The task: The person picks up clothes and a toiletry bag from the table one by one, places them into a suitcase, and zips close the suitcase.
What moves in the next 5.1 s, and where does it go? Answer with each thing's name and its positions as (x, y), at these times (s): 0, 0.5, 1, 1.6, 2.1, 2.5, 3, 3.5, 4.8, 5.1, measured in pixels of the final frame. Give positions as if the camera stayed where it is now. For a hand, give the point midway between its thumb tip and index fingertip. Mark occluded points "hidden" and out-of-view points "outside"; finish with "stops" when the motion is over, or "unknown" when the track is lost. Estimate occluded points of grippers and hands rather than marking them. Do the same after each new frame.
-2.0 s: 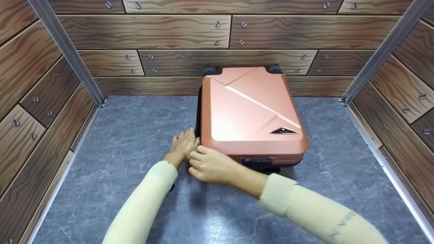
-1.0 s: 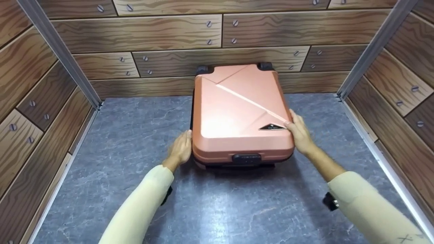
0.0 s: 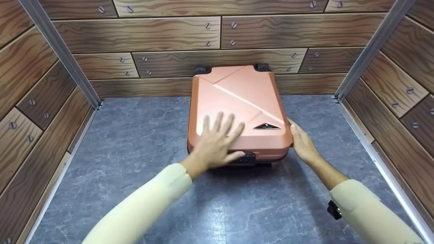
right hand: (293, 126) (297, 150) (297, 157) (293, 167) (282, 173) (273, 173) (259, 173) (243, 175) (219, 174) (236, 164)

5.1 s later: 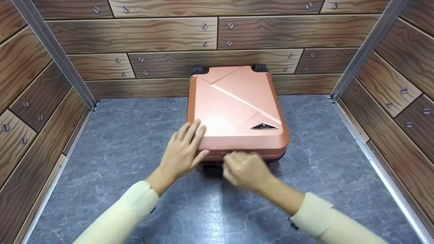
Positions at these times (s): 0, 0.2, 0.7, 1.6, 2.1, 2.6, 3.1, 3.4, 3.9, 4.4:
left hand: (213, 141) (199, 148) (194, 167) (204, 172) (194, 170) (188, 163) (187, 161) (187, 159) (187, 157) (187, 145)
right hand: (234, 165) (253, 137) (249, 115) stops

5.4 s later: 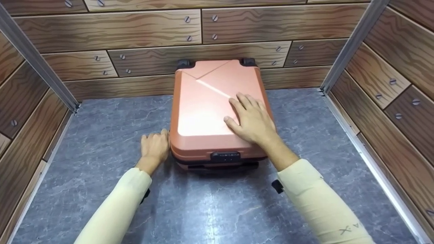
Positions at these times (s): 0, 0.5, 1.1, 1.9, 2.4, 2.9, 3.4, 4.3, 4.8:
rose-gold hard-shell suitcase: (222, 112) (222, 111) (222, 113) (224, 123) (225, 135) stops
left hand: (175, 141) (174, 140) (174, 139) (173, 152) (171, 164) (172, 162) (171, 155) (173, 142) (173, 137)

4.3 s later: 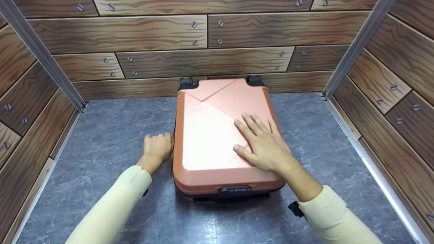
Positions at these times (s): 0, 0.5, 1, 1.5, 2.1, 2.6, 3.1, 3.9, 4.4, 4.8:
left hand: (178, 143) (178, 138) (177, 132) (176, 138) (177, 164) (179, 161) (176, 159) (173, 152) (170, 149) (168, 147)

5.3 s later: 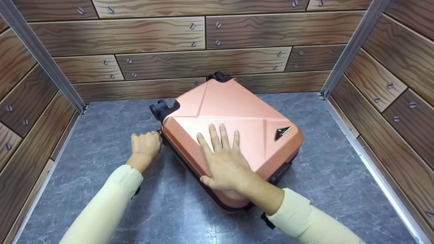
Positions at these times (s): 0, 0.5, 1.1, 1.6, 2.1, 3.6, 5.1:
rose-gold hard-shell suitcase: (230, 136) (230, 136) (229, 134) (231, 130) (234, 129) (234, 129) (237, 125)
left hand: (164, 141) (164, 139) (164, 151) (170, 166) (186, 185) (188, 184) (183, 173)

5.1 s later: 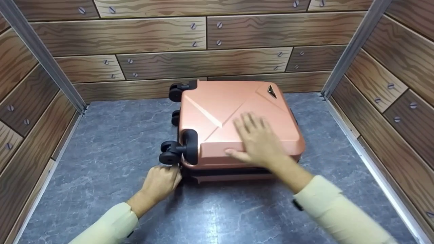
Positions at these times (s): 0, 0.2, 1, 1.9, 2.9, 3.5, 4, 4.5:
left hand: (185, 173) (185, 174) (184, 174) (183, 171) (182, 166) (182, 164) (176, 163) (179, 154)
right hand: (236, 137) (223, 138) (197, 143) (198, 143) (196, 136) (198, 141) (199, 145) (198, 148)

